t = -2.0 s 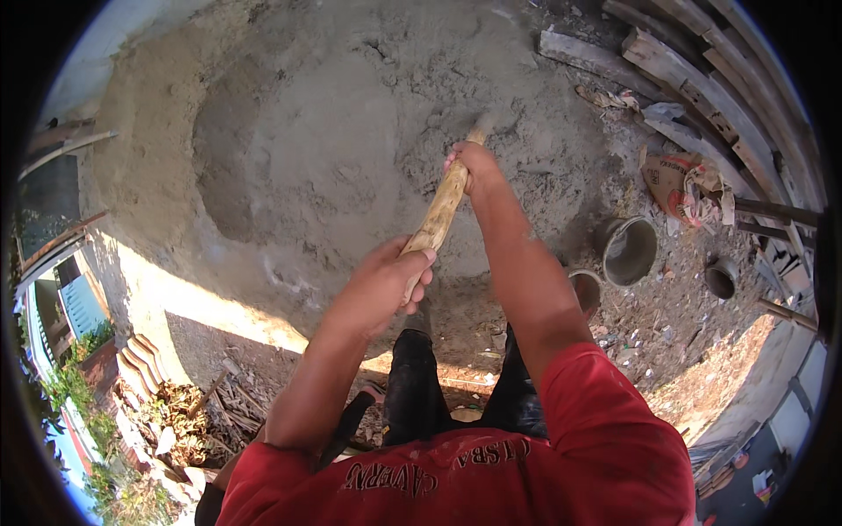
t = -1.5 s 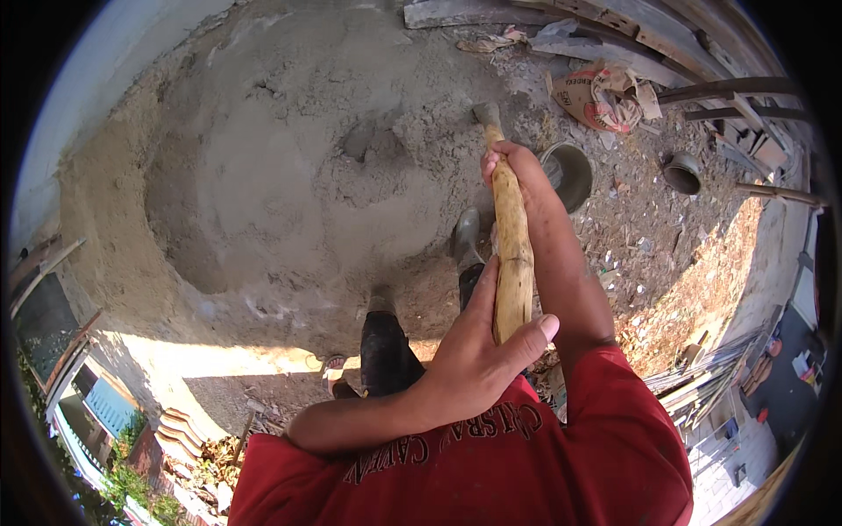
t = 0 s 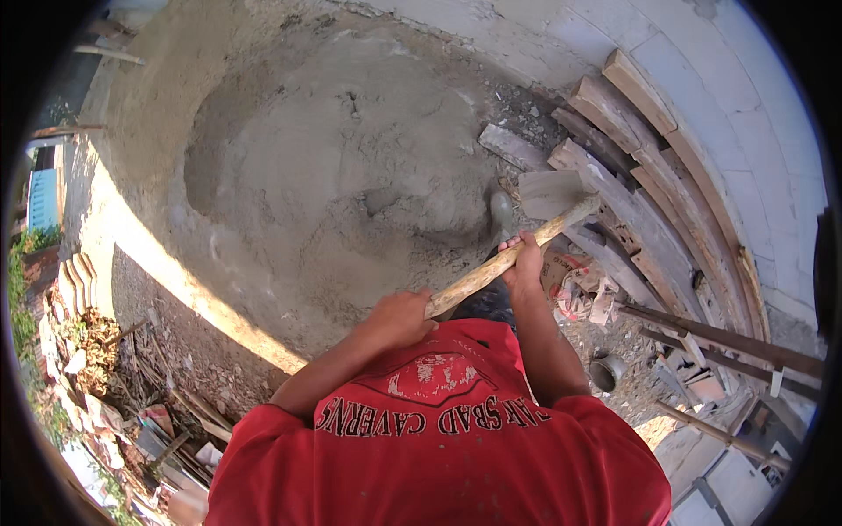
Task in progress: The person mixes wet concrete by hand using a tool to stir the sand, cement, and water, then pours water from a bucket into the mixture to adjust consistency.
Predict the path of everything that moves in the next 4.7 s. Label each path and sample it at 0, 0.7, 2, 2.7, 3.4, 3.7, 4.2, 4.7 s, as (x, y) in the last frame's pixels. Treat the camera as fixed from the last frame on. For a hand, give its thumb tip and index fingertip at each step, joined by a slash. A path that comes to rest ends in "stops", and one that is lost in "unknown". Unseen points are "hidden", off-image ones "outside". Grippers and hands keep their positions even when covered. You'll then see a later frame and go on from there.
wooden-handled hoe: (510, 255) (533, 192) (432, 155) (495, 308) (511, 300) (482, 162) (420, 135) (395, 167)
left hand: (432, 334)/(421, 306) (579, 251)/(542, 261) (454, 164)/(450, 181) (588, 354)/(565, 357) (596, 358)/(593, 361) (547, 227)/(539, 230) (434, 143)/(434, 152) (423, 170)/(428, 179)
right hand: (521, 231)/(521, 237) (506, 157)/(509, 161) (414, 152)/(417, 150) (461, 288)/(465, 285) (492, 300)/(494, 299) (484, 170)/(487, 170) (410, 128)/(412, 129) (379, 160)/(387, 163)

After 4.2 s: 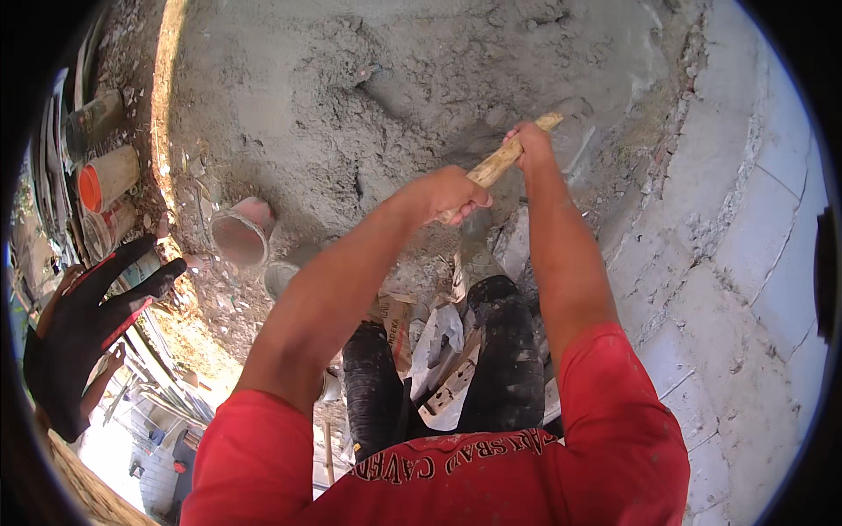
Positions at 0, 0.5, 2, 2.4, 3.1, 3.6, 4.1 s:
wooden-handled hoe: (505, 156) (397, 236) (463, 285) (509, 201) (353, 310) (209, 362) (258, 318)
left hand: (494, 203)/(478, 206) (368, 451)/(364, 414) (394, 400)/(392, 381) (493, 249)/(480, 253) (323, 495)/(310, 462) (242, 470)/(240, 449) (303, 401)/(300, 400)
right hand: (514, 125)/(513, 128) (426, 135)/(424, 154) (458, 274)/(462, 277) (522, 169)/(521, 171) (399, 165)/(402, 183) (203, 274)/(210, 282) (225, 314)/(231, 317)

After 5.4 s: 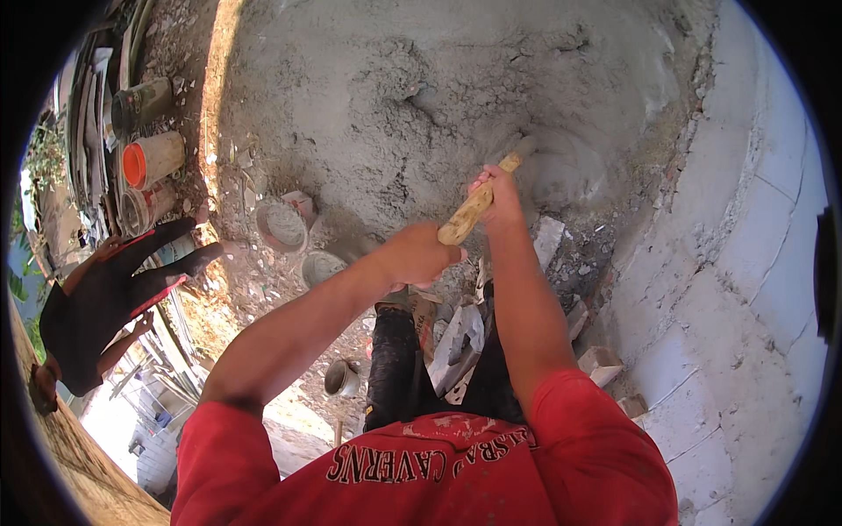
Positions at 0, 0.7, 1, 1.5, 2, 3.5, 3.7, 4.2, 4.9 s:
wooden-handled hoe: (479, 201) (328, 329) (326, 332) (388, 297) (593, 186) (255, 321) (258, 321) (327, 308) (634, 170)
left hand: (464, 255)/(447, 257) (320, 457)/(314, 437) (314, 422)/(309, 413) (344, 397)/(337, 387) (572, 229)/(560, 230) (272, 407)/(261, 388) (276, 404)/(267, 389) (334, 429)/(319, 412) (370, 401)/(374, 401)
right hand: (485, 165)/(487, 172) (344, 261)/(348, 269) (318, 315)/(326, 314) (398, 270)/(403, 273) (599, 167)/(596, 171) (252, 285)/(254, 286) (254, 285)/(257, 289) (322, 223)/(340, 236) (607, 102)/(623, 114)

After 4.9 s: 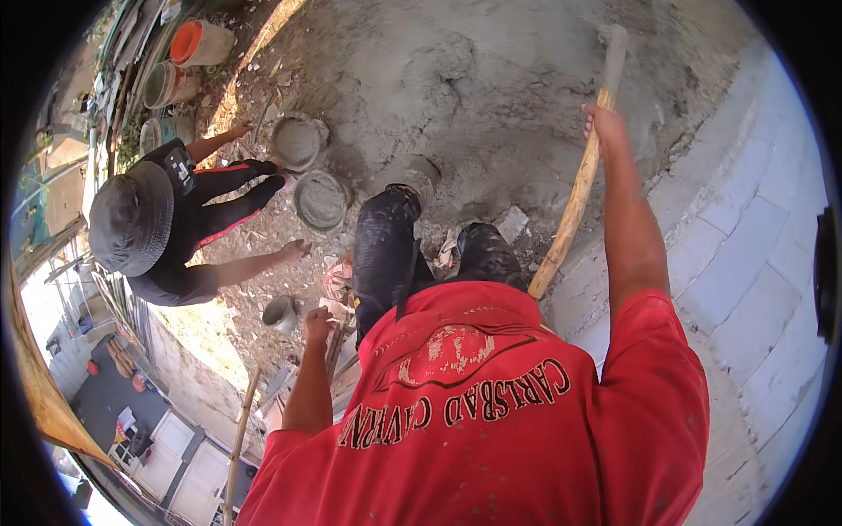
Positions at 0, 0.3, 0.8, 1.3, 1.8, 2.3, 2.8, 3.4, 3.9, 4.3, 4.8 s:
wooden-handled hoe: (592, 151) (572, 243) (524, 323) (525, 333) (512, 342) (536, 313) (500, 316) (541, 262) (503, 207) (506, 213) (491, 183)
left hand: (328, 305)/(330, 307) (355, 328)/(353, 324) (324, 150)/(328, 150) (322, 279)/(321, 279) (326, 126)/(326, 129) (365, 204)/(364, 204) (292, 80)/(293, 85) (492, 300)/(485, 296) (491, 224)/(485, 223) (486, 241)/(482, 239) (477, 194)/(471, 193)
right hand: (585, 109)/(593, 117) (560, 235)/(565, 244) (516, 309)/(516, 318) (515, 328)/(515, 335) (504, 329)/(503, 336) (526, 302)/(526, 309) (493, 304)/(489, 310) (538, 249)/(535, 254) (510, 192)/(510, 198) (514, 202)/(521, 213) (506, 176)/(504, 179)

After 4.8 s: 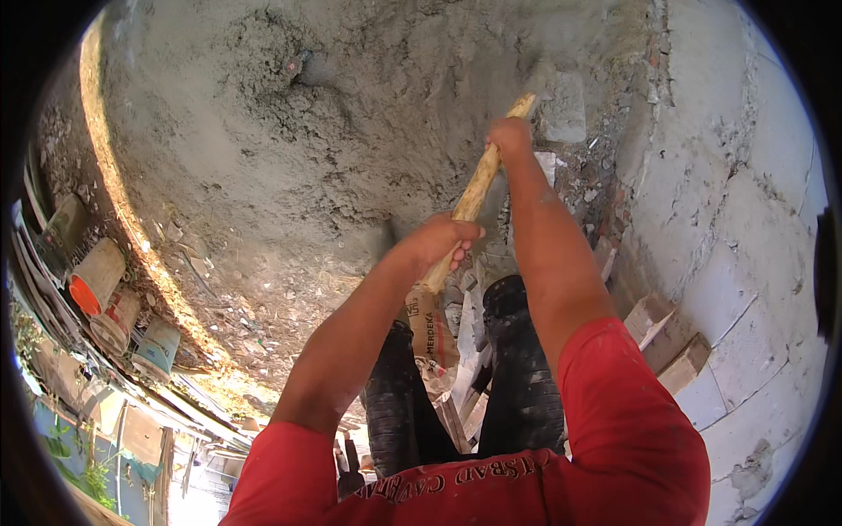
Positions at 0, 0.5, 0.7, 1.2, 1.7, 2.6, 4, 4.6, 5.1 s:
wooden-handled hoe: (487, 168) (297, 212) (296, 266) (415, 248) (232, 222) (301, 281) outside (685, 3) outside
left hand: (487, 232)/(476, 235) (244, 428)/(234, 394) (227, 450)/(218, 409) (370, 310)/(362, 302) (118, 425)/(107, 374) (226, 414)/(210, 383) (403, 525)/(385, 516) (750, 127)/(730, 121) (589, 5)/(564, 10)
right hand: (494, 127)/(493, 132) (272, 202)/(298, 202) (252, 283)/(277, 273) (438, 210)/(435, 212) (232, 182)/(240, 188) (327, 211)/(328, 219) (674, 204)/(673, 196) outside/(654, 5) outside

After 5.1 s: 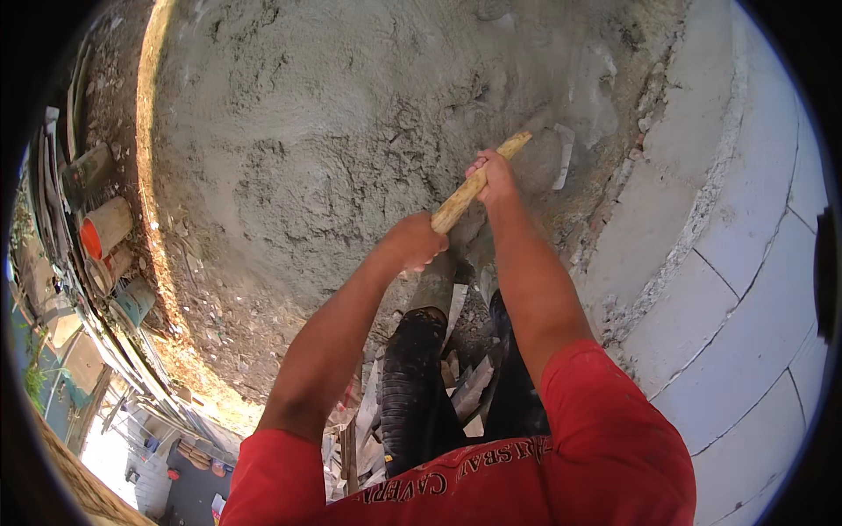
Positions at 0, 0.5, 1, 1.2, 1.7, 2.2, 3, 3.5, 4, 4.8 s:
wooden-handled hoe: (476, 181) (291, 219) (479, 236) (410, 244) (315, 266) (564, 108) (378, 209) (712, 162) (768, 212) (751, 73)
left hand: (443, 242)/(433, 237) (224, 404)/(211, 369) (445, 296)/(436, 281) (365, 299)/(361, 288) (259, 417)/(245, 384) (566, 162)/(552, 162) (354, 459)/(312, 398) (447, 396)/(454, 396) (376, 375)/(385, 376) (550, 345)/(558, 344)
right hand: (482, 149)/(487, 157) (269, 214)/(281, 216) (480, 203)/(483, 211) (424, 204)/(430, 214) (322, 228)/(326, 241) (556, 83)/(558, 88) (373, 122)/(383, 130) (689, 119)/(699, 126) (761, 163)/(765, 172) (735, 47)/(739, 53)

